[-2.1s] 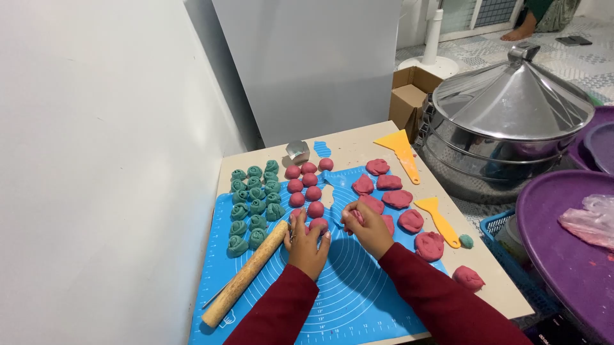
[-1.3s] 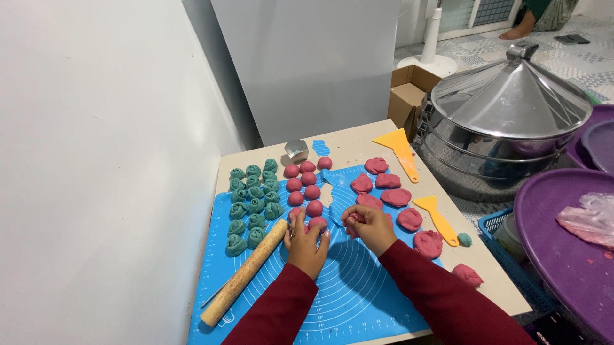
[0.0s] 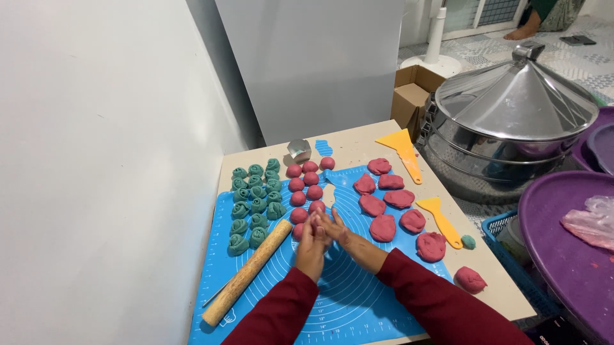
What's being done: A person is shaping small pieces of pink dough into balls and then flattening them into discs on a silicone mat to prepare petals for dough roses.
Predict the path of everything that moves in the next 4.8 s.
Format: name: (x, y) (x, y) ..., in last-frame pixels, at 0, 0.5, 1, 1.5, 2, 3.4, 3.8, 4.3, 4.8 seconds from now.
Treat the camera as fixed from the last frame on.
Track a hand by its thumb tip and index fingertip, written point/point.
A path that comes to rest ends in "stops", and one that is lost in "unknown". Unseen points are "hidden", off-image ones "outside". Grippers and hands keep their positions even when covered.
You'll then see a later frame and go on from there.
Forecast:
pink dough ball: (319, 227) (318, 229) (326, 234) (322, 241) (321, 237) (347, 215) (348, 220) (318, 225) (328, 238)
left hand: (319, 226)/(314, 211) (308, 223)/(321, 218) (338, 230)/(335, 223) (321, 225)/(329, 229) (308, 225)/(327, 232) (338, 244)/(339, 222) (333, 237)/(334, 219) (326, 225)/(322, 210) (337, 242)/(327, 234)
right hand: (319, 231)/(311, 217) (355, 205)/(339, 207) (353, 207)/(339, 211) (349, 210)/(337, 217) (341, 215)/(332, 219) (343, 215)/(338, 204) (342, 224)/(335, 207) (329, 245)/(320, 214) (325, 234)/(314, 217)

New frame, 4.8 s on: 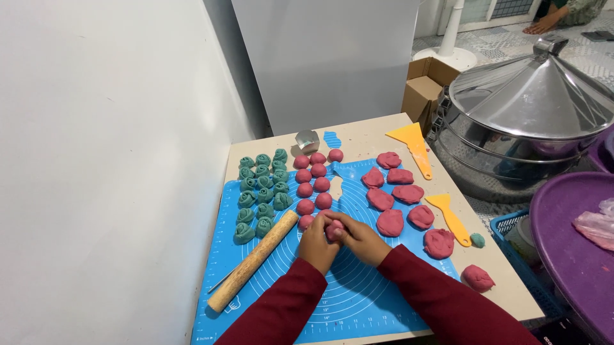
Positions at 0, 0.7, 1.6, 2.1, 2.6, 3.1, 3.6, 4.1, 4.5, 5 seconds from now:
pink dough ball: (334, 231) hidden (350, 240) (350, 226) (345, 241) (351, 229) (350, 235) (349, 240) (348, 240) hidden
left hand: (342, 235)/(333, 227) (342, 252)/(320, 212) (346, 251)/(320, 212) (348, 251)/(320, 213) (352, 260)/(321, 212) stops
right hand: (331, 227)/(321, 210) (344, 244)/(335, 229) (356, 241)/(343, 232) (352, 231)/(341, 220) (344, 246)/(332, 239) (350, 233)/(340, 217) (346, 247)/(334, 234) (361, 248)/(334, 232) (352, 244)/(335, 232) (353, 250)/(335, 238)

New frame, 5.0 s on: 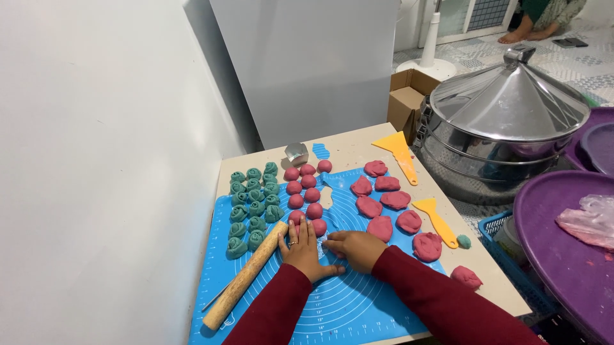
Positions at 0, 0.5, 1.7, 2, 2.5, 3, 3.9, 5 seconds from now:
right hand: (344, 258)/(327, 247) (335, 255)/(324, 247) (342, 257)/(327, 247) (347, 252)/(327, 242) (344, 260)/(327, 242) (344, 253)/(333, 240) (342, 252)/(327, 243) (348, 245)/(337, 236)

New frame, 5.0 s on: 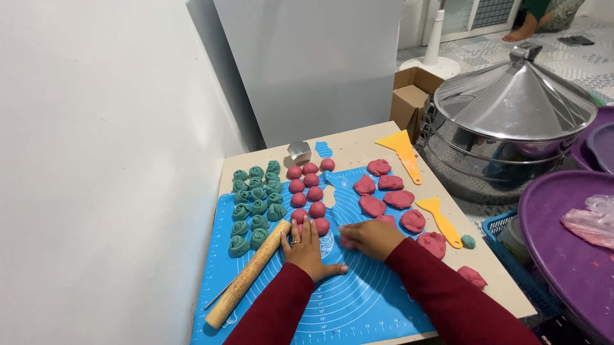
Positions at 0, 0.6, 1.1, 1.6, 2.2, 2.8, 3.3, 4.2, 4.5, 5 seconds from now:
pink dough ball: (348, 241) (348, 239) (349, 241) (348, 243) (355, 241) (352, 239) (348, 239) (350, 241) (353, 227) (344, 250)
left hand: (348, 268)/(313, 223) (350, 267)/(310, 219) (350, 269)/(310, 216) (346, 262)/(336, 238) (347, 263)/(335, 234) stops
right hand: (351, 244)/(340, 235) (348, 236)/(338, 226) (349, 243)/(339, 232) (349, 248)/(336, 236) (351, 246)/(341, 239) (358, 232)/(347, 224) (355, 249)/(339, 236) (348, 247)/(334, 237) (354, 230)/(345, 222) (344, 256)/(330, 247)

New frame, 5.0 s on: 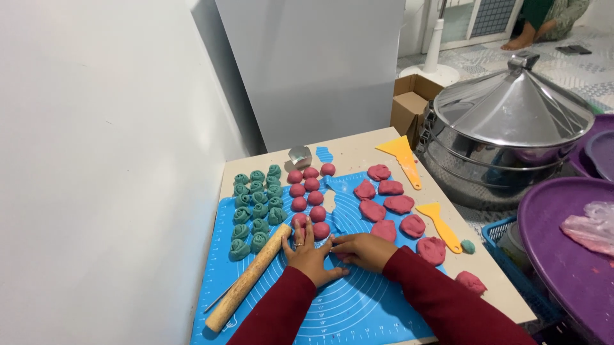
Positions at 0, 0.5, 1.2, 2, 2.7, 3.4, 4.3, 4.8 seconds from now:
pink dough ball: (343, 254) hidden hidden (354, 160) (343, 168) stops
left hand: (348, 272)/(333, 235) (349, 274)/(333, 235) (347, 270)/(332, 236) (350, 262)/(336, 235) (341, 252)/(329, 226) (342, 255)/(332, 230) (346, 257)/(336, 232) (350, 263)/(339, 237)
right hand: (344, 260)/(330, 252) (348, 260)/(333, 255) (355, 263)/(342, 253) (349, 168)/(347, 157) (342, 169)/(341, 161) (344, 168)/(337, 159) (365, 187)/(358, 183) (371, 194)/(353, 187)

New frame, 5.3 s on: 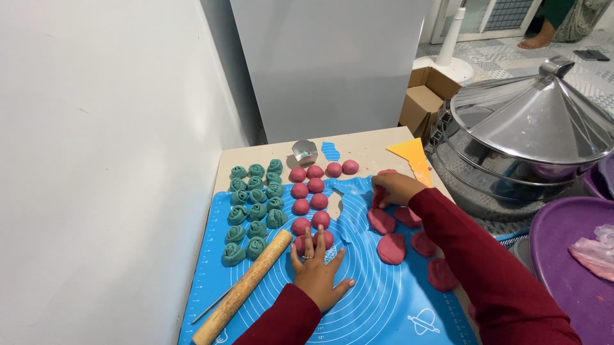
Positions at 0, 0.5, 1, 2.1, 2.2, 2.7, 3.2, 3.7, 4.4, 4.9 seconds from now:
pink dough lump: (379, 195) (386, 176) (355, 239) (344, 261) (346, 260) (363, 241) (368, 224) (371, 237) (352, 293) (362, 317)
left hand: (354, 279)/(344, 248) (355, 280)/(343, 249) (342, 259)/(346, 245) (342, 256)/(345, 259) (343, 256)/(346, 262) (335, 250)/(342, 245) (343, 257)/(347, 243) (346, 258)/(353, 249) (353, 264)/(362, 252) outside/(388, 304)
right hand: (384, 206)/(378, 194) (385, 180)/(392, 173) (357, 238)/(350, 241) (343, 283)/(331, 236) (344, 279)/(329, 241) (359, 243)/(352, 243) (360, 237)/(368, 202) (366, 233)/(360, 233) (348, 263)/(331, 234) (370, 230)/(358, 218)

